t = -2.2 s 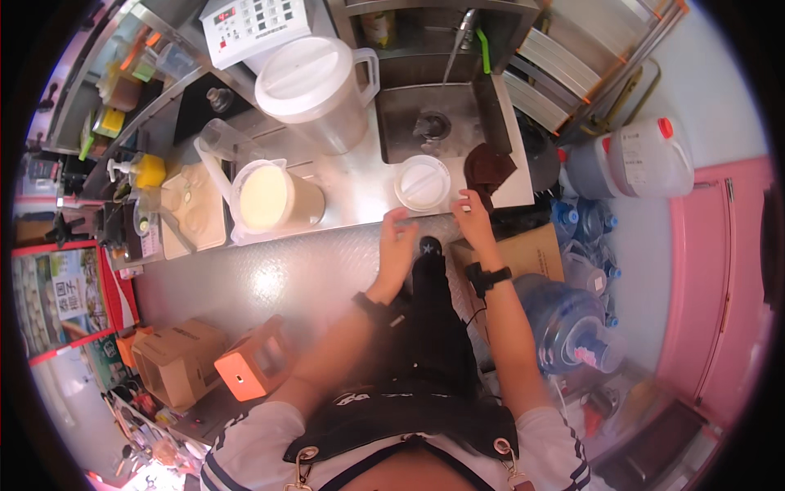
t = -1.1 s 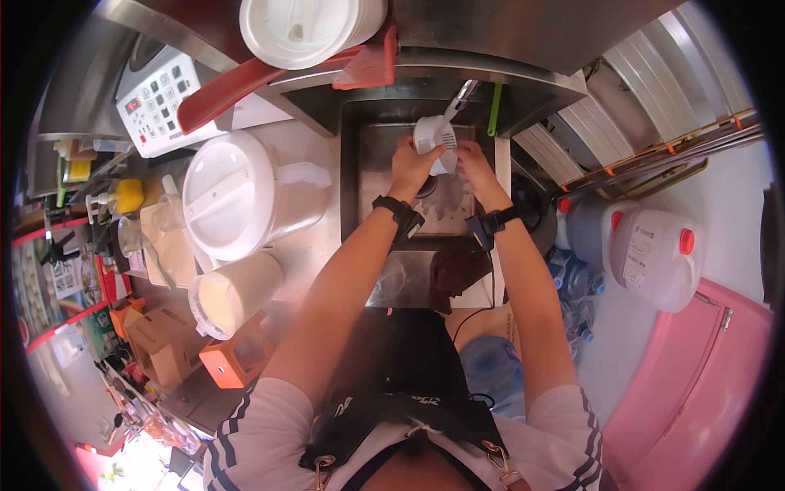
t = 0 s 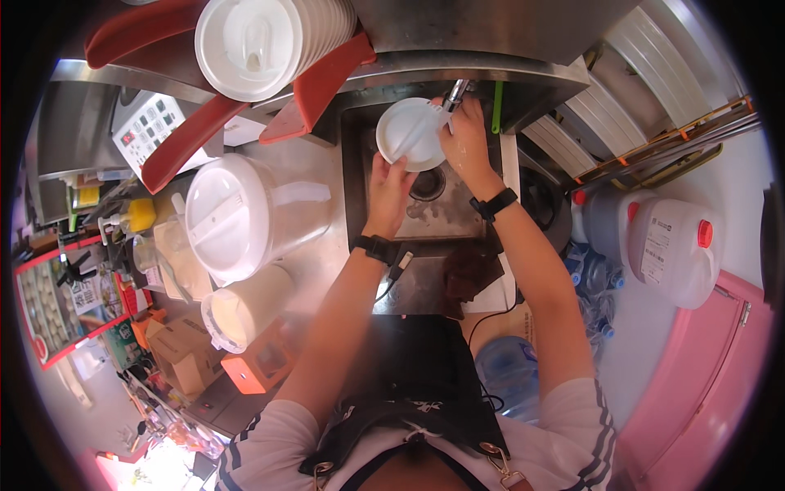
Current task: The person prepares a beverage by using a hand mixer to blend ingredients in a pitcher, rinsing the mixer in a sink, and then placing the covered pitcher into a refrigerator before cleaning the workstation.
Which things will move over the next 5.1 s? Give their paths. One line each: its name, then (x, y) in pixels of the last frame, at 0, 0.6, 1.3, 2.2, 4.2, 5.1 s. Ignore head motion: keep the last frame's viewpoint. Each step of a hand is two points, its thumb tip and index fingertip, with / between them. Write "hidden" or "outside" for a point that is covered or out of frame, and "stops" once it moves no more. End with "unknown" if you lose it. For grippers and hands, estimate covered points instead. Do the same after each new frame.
small white round pitcher lid: (411, 135) (431, 150) (422, 221) (469, 180) (423, 234) (434, 292)
clear pitcher of cream-colored drink: (245, 308) (245, 308) (245, 308) (245, 308) hidden (322, 269)
left hand: (401, 155)/(398, 143) (404, 146)/(408, 147) (408, 241)/(435, 225) (229, 319)/(222, 313) unknown
right hand: (445, 117)/(443, 102) (462, 159)/(459, 140) (435, 217)/(417, 202) (479, 179)/(480, 164) (442, 240)/(432, 233) (434, 288)/(444, 255)

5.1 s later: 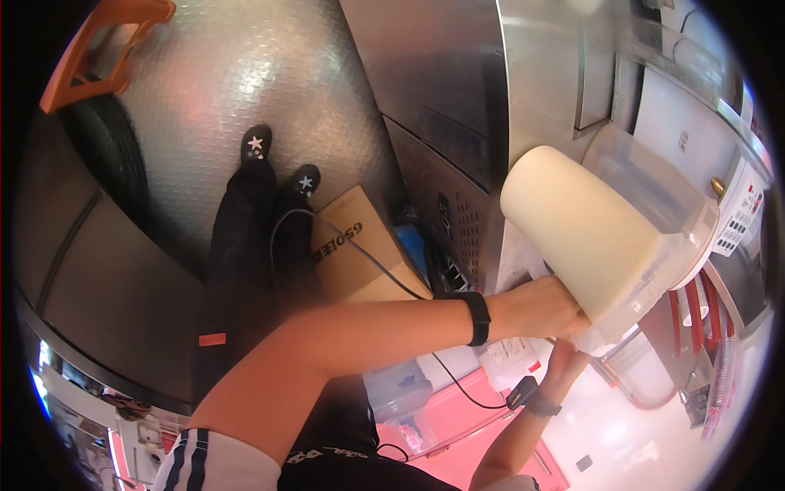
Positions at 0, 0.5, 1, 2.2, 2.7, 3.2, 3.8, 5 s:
small white round pitcher lid: (604, 339) (610, 358) (627, 352) (620, 304) (615, 293) (612, 287) (604, 275) hidden
clear pitcher of cream-colored drink: (591, 239) (572, 255) (564, 256) (582, 243) (582, 243) (582, 243) (582, 243) hidden
left hand: (576, 322)/(584, 306) (592, 312)/(594, 299) (573, 312)/(575, 296) (376, 238)/(413, 212) (368, 232)/(406, 208) (354, 234)/(388, 209) (365, 247)/(404, 221) unknown
right hand: (593, 331)/(591, 313) (614, 369)/(630, 359) (625, 355)/(632, 346) (624, 319)/(643, 305) (621, 306)/(639, 291) (616, 299)/(633, 283) (623, 294)/(634, 279) unknown

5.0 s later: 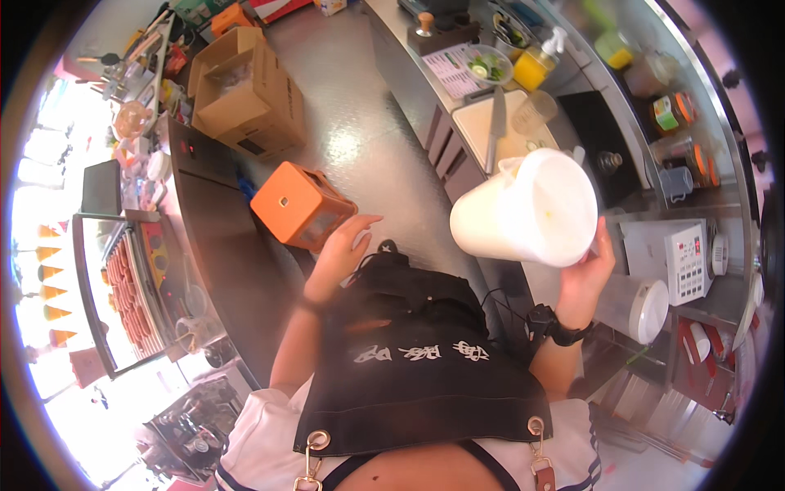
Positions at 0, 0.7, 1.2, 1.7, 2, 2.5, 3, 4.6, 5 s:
small white round pitcher lid: (556, 206) outside outside outside outside outside outside outside outside
clear pitcher of cream-colored drink: (509, 215) outside outside outside outside outside outside outside outside
left hand: (367, 237)/(376, 219) (275, 91)/(279, 78) (250, 37)/(252, 30) outside outside outside outside outside outside
right hand: (601, 223)/(585, 213) outside outside outside outside outside outside outside outside

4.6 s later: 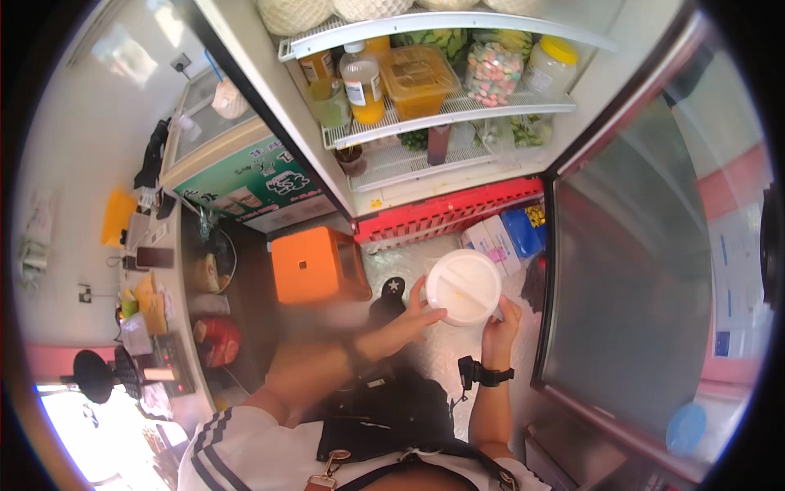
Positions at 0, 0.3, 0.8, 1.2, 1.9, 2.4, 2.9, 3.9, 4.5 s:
small white round pitcher lid: (464, 287) (414, 194) (394, 170) (396, 176) hidden hidden hidden hidden hidden
clear pitcher of cream-colored drink: (461, 295) (409, 165) (395, 138) (399, 151) (391, 153) hidden hidden hidden hidden
red-framed glass refrigerator door: (644, 276) (644, 276) (644, 276) (644, 276) (644, 276) (525, 131) (565, 159) stops
left hand: (445, 314)/(426, 288) (401, 199)/(392, 198) (378, 167)/(383, 173) (365, 168)/(375, 174) (414, 243)/(428, 241) (411, 295)/(414, 283) (428, 344)/(427, 335) outside outside
right hand: (504, 304)/(500, 305) (446, 201)/(439, 204) (421, 163)/(418, 170) (419, 155)/(413, 159) (412, 256)/(415, 249) (382, 480)/(380, 469) outside outside outside

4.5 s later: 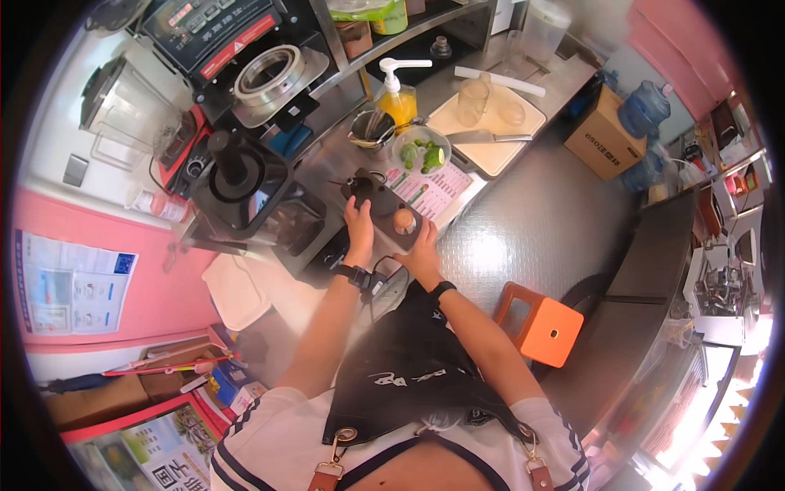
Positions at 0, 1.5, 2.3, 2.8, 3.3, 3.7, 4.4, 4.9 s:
dark tamping station with wooden-handled tamper: (383, 209) (608, 207) (689, 171) (691, 175) (694, 166) (694, 166) (701, 215) (698, 227)
brown wiping cloth: hidden (698, 246) (698, 246) (685, 262) (693, 225) (701, 245) (676, 246) (676, 244)
left hand: (367, 200)/(353, 196) (559, 164)/(555, 173) (668, 156)/(668, 160) (680, 151)/(679, 154) (686, 141)/(686, 145) (688, 142)/(688, 147) (689, 192)/(689, 199) (686, 210)/(685, 209)
right hand: (398, 254)/(426, 219) (607, 250)/(619, 220) (685, 205)/(693, 195) (679, 253)/(686, 268) (684, 212)/(693, 221) (695, 237)/(701, 245) (668, 243)/(677, 247) (668, 242)/(675, 246)

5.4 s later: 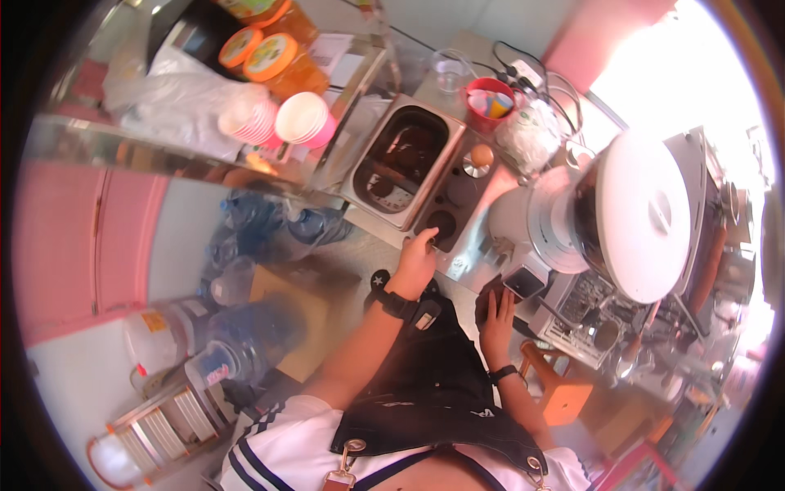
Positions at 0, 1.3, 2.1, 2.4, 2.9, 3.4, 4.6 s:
left hand: (439, 245)/(436, 236) (301, 466)/(297, 459) (306, 486)/(303, 481) (258, 472)/(255, 466) (289, 469)/(289, 461) (313, 476)/(311, 470) (298, 477)/(296, 471)
right hand: (490, 315)/(494, 292) (280, 403)/(281, 398) (244, 460)/(248, 464) (253, 466)/(257, 466) outside outside (267, 489)/(268, 488)

